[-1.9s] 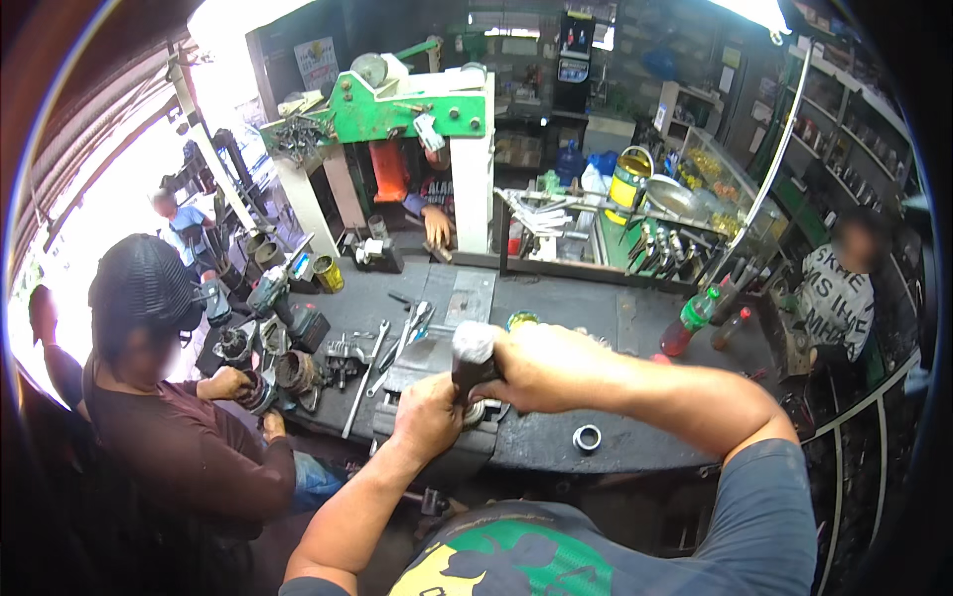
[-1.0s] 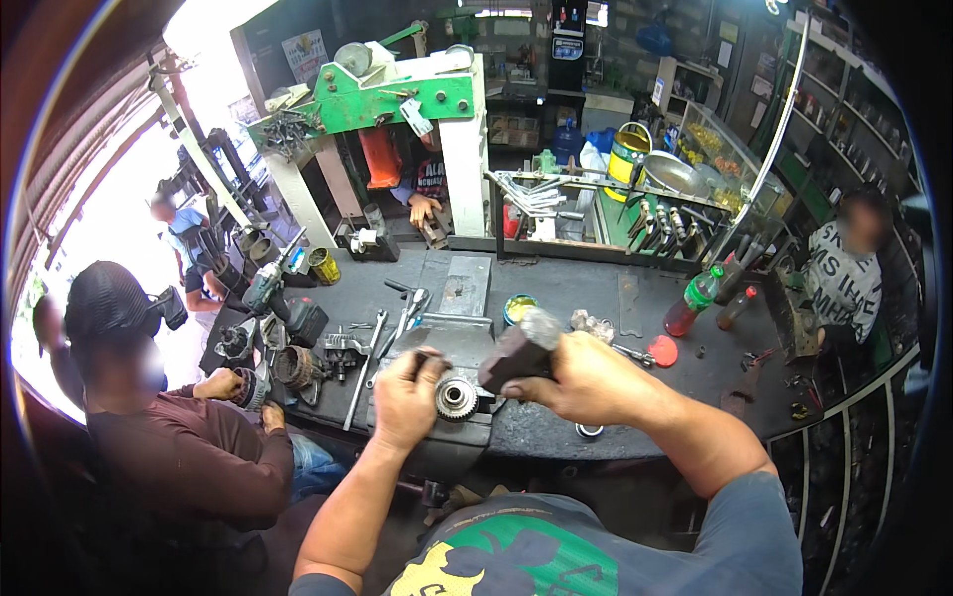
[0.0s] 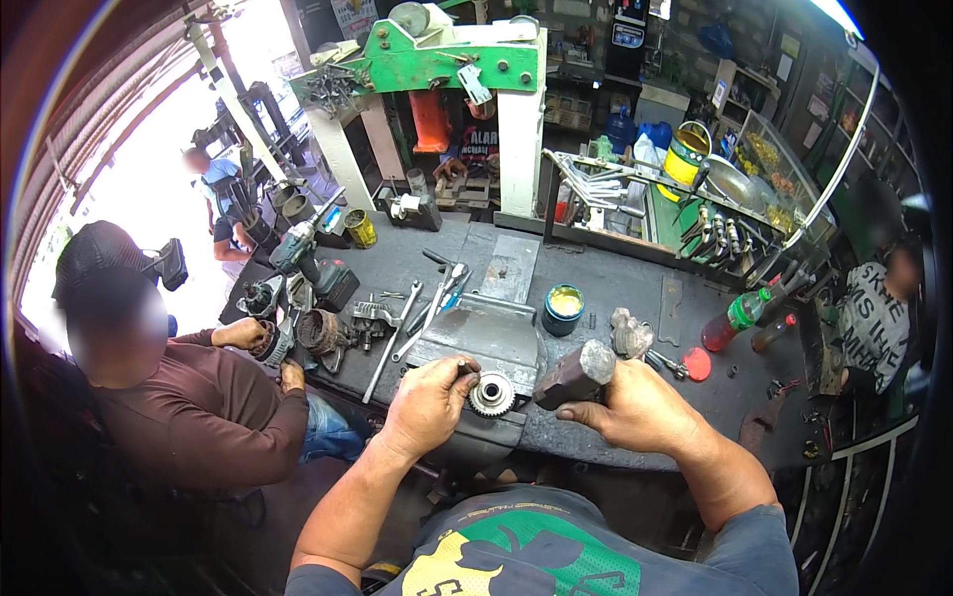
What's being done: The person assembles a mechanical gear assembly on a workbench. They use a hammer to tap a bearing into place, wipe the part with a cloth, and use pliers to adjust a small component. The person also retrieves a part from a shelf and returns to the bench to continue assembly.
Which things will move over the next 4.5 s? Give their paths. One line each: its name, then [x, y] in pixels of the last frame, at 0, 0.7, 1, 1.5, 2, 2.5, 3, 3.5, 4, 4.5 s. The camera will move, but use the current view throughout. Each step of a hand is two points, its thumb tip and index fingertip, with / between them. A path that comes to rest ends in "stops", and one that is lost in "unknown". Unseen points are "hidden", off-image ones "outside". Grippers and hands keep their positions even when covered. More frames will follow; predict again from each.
short sledge hammer: [576, 375] [486, 270] [491, 350] [513, 223] [577, 368] [563, 385] [474, 357] [485, 366] [489, 286] [560, 375]
thin metal punch: [463, 370] [480, 370] [480, 370] [480, 370] [449, 370] [458, 379] [466, 381] [474, 383] [481, 385] [431, 356]
left hand: [472, 379]/[474, 368] [483, 379]/[485, 369] [475, 383]/[476, 375] [482, 382]/[477, 371] [459, 377]/[459, 368] [471, 388]/[468, 378] [469, 395]/[460, 391] [478, 398]/[475, 391] [479, 397]/[477, 381] [456, 365]/[459, 360]
right hand: [561, 415]/[566, 382] [464, 340]/[457, 300] [490, 396]/[506, 358] [459, 312]/[449, 277] [554, 407]/[563, 379] [545, 429]/[562, 389] [476, 405]/[503, 355] [485, 405]/[501, 365] [455, 367]/[439, 315] [538, 426]/[554, 388]

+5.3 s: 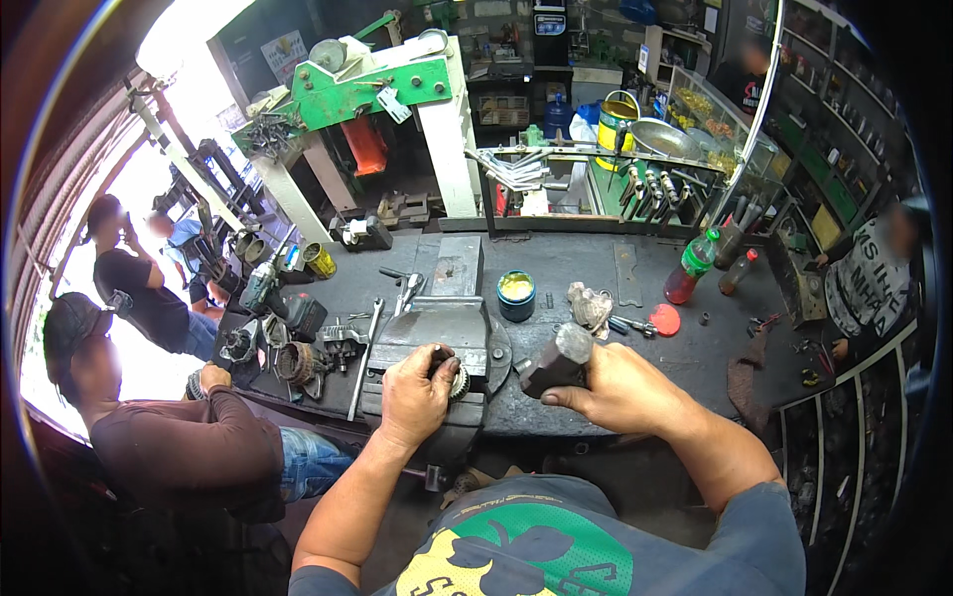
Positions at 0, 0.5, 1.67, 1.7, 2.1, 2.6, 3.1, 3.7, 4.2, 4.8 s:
short sledge hammer: [557, 361] [452, 309] [459, 197] [457, 172] [450, 326] [467, 322] [646, 394] [641, 376] [657, 372] [657, 372]
thin metal punch: [439, 358] hidden [453, 366] [452, 365] [417, 382] [379, 399] [347, 413] [428, 445] [584, 415] [607, 364]
left hand: [454, 362]/[450, 356] [458, 365]/[452, 359] [470, 367]/[463, 355] [472, 369]/[464, 357] [468, 364]/[460, 359] [471, 371]/[464, 361] [346, 414]/[349, 407] [429, 447]/[422, 436] [570, 436]/[572, 387] [444, 414]/[404, 373]
right hand: [547, 399]/[565, 364] [456, 362]/[481, 314] [439, 279]/[426, 240] [427, 240]/[403, 202] [458, 365]/[479, 321] [471, 375]/[487, 327] [632, 416]/[647, 397] [652, 395]/[652, 363] [574, 434]/[566, 417] [608, 373]/[610, 371]

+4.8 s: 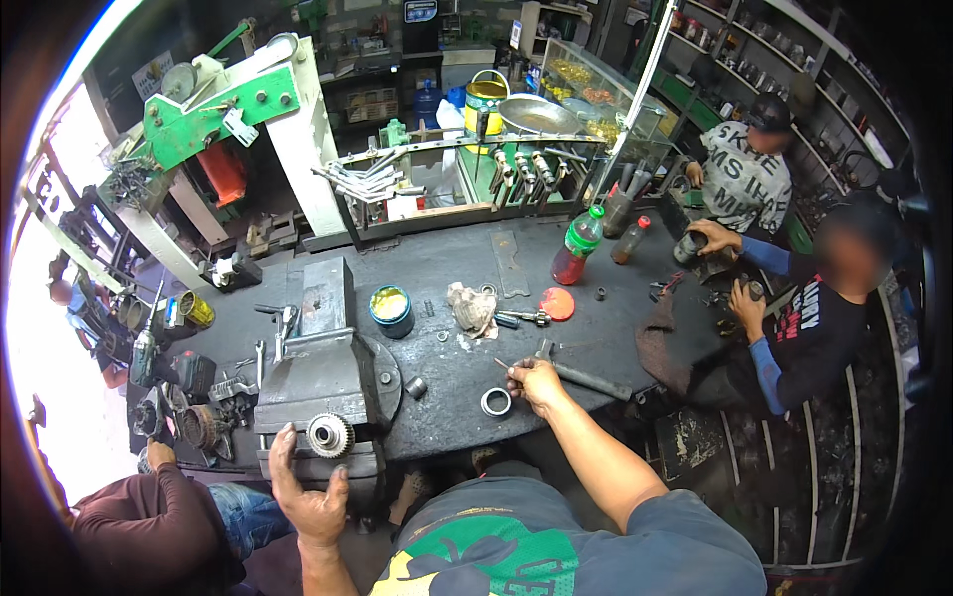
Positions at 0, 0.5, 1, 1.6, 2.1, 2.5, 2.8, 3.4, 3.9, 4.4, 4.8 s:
short sledge hammer: [573, 375] [573, 375] [573, 375] [573, 375] [573, 375] [573, 375] [573, 375] [573, 375] [573, 375] [573, 375] [548, 365]
thin metal punch: [503, 365] [413, 357] stops
dirty cloth rag: [472, 310] [472, 310] [483, 276] [467, 414] [465, 393] stops
small steel ball bearing: [488, 291] [488, 291] [488, 291] [488, 291] [488, 291] [488, 292] [474, 317] [441, 376] [323, 431] stops
left hand: [340, 467]/[289, 433] [344, 459]/[303, 429] [359, 469]/[301, 463] [441, 413]/[434, 413] [478, 480]/[431, 444] [359, 454]/[291, 436] [360, 444]/[303, 428] [355, 443]/[289, 425] [346, 466]/[294, 428] [376, 445]/[314, 405] [352, 433]/[314, 412]
right hand: [508, 370]/[509, 368] [406, 357]/[411, 360] [493, 280]/[488, 263] [493, 431]/[460, 384] [477, 388]/[460, 366] [493, 304]/[487, 299] [484, 300]/[481, 296] [441, 378]/[431, 380] [341, 453]/[313, 418] [367, 435]/[336, 371] [562, 371]/[569, 347]

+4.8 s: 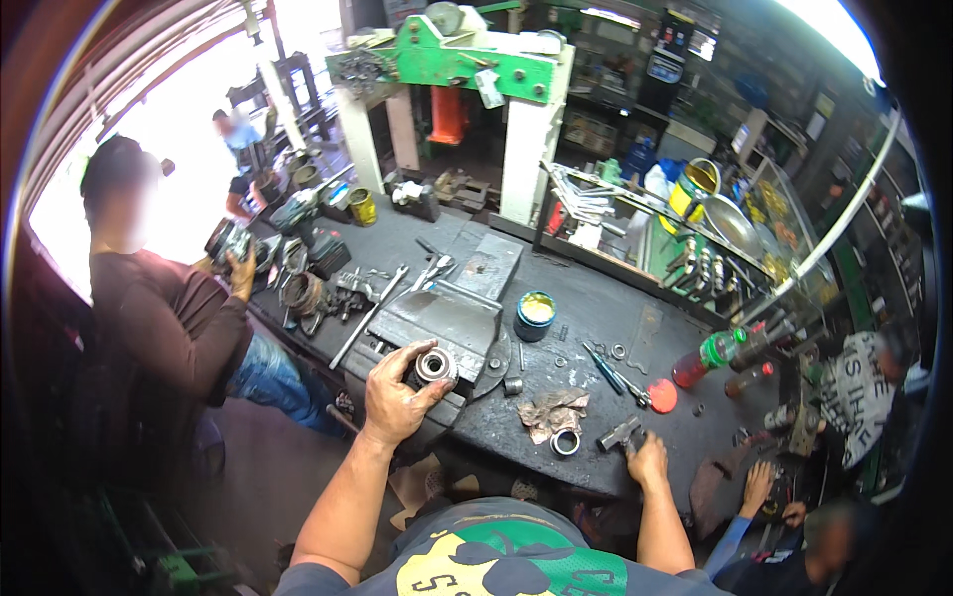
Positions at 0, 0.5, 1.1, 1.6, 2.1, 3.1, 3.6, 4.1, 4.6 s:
short sledge hammer: [622, 438] [629, 414] [424, 345] [426, 345] [432, 345] [416, 312] [528, 386] [615, 439] [626, 449]
left hand: [452, 382]/[431, 346] [451, 377]/[426, 338] [462, 383]/[443, 343] [467, 380]/[446, 344] [463, 381]/[444, 345] [461, 386]/[402, 320] [457, 387]/[425, 334] [440, 387]/[416, 343] [344, 438]/[342, 408]
right hand: [627, 451]/[645, 435] [613, 427]/[613, 420] [445, 366]/[465, 338] [446, 368]/[461, 335] [452, 373]/[473, 342] [435, 353]/[450, 320] [513, 415]/[527, 381] [616, 452]/[615, 423] [440, 402]/[470, 338]

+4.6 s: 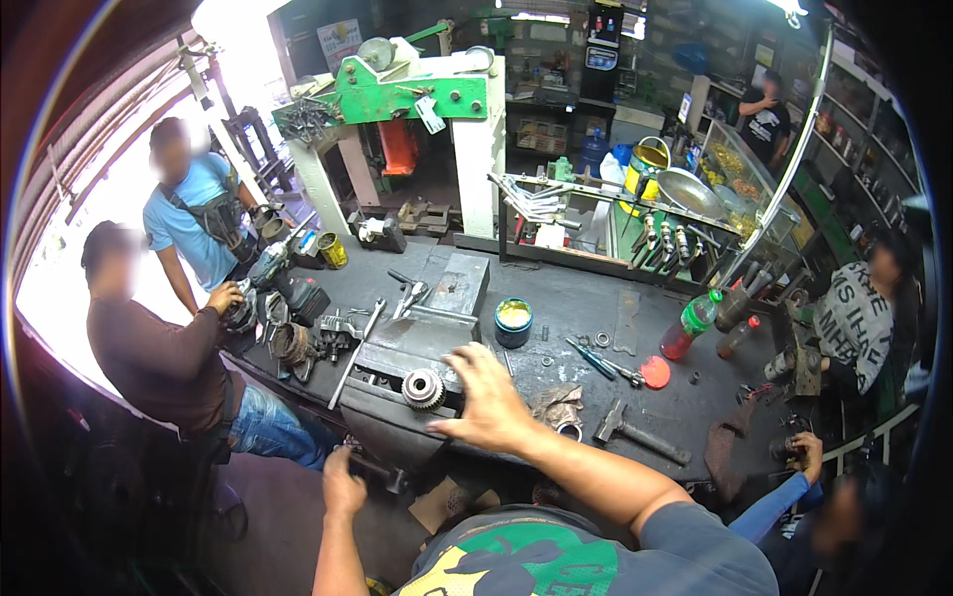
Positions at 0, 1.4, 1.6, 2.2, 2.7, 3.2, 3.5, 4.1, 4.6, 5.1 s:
short sledge hammer: [631, 432] [631, 432] [631, 432] [631, 432] [631, 432] [631, 432] [626, 430] [619, 427] [615, 425] [519, 376]
steel gear assembly: [423, 389] [453, 392] [434, 395] [420, 386] [402, 392] [411, 391] stops
small steel ball bearing: [421, 383] [443, 393] hidden hidden hidden hidden hidden hidden hidden hidden
small steel ball bearing: [602, 340] [602, 340] [602, 340] [602, 340] [602, 340] [496, 340] [411, 380] stops
steel vise handle: [368, 465] [375, 491] [433, 505] hidden hidden hidden hidden hidden hidden hidden
left hand: [355, 477]/[347, 448] [366, 478]/[372, 473] [347, 471]/[339, 461] [449, 425]/[395, 360] [429, 410]/[370, 364] [438, 406]/[385, 363] [444, 406]/[398, 361] [437, 386]/[406, 366] [436, 385]/[403, 369] [434, 383]/[413, 372]
right hand: [433, 423]/[448, 356] [466, 412]/[454, 360] [448, 418]/[442, 367] [463, 405]/[461, 358] [606, 349]/[602, 345] [493, 356]/[486, 319] [424, 394]/[406, 345] [486, 389]/[471, 348] [616, 439]/[627, 416] [536, 386]/[533, 356]

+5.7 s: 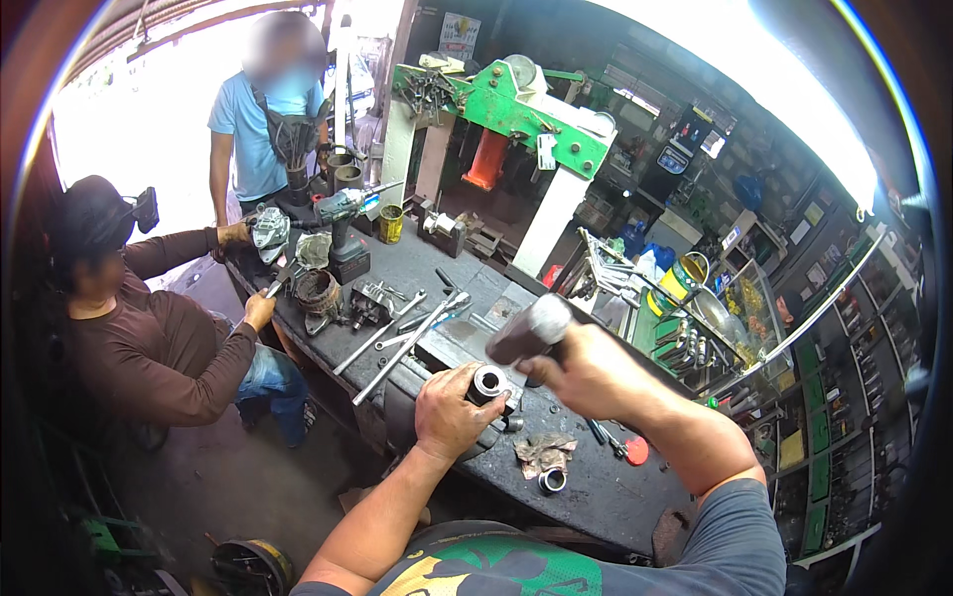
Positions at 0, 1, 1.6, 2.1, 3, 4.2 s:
short sledge hammer: [530, 331] [560, 313] [521, 354] [520, 364] [608, 490] [637, 500]
steel gear assembly: [485, 387] [478, 389] [479, 389] [473, 388] [452, 385] [559, 438]
dirty cloth rag: [543, 453] [543, 453] [543, 453] [543, 453] [543, 453] [565, 436]
small steel ball bearing: [490, 380] [481, 383] [483, 385] [472, 384] [450, 381] hidden
left hand: [505, 396]/[484, 371] [507, 408]/[464, 356] [511, 407]/[457, 344] [502, 405]/[454, 349] [471, 408]/[437, 343] [549, 460]/[580, 398]
right hand: [518, 365]/[518, 336] [514, 359]/[520, 323] [507, 386]/[517, 366] [491, 397]/[507, 375] [580, 511]/[597, 483] [566, 434]/[554, 418]

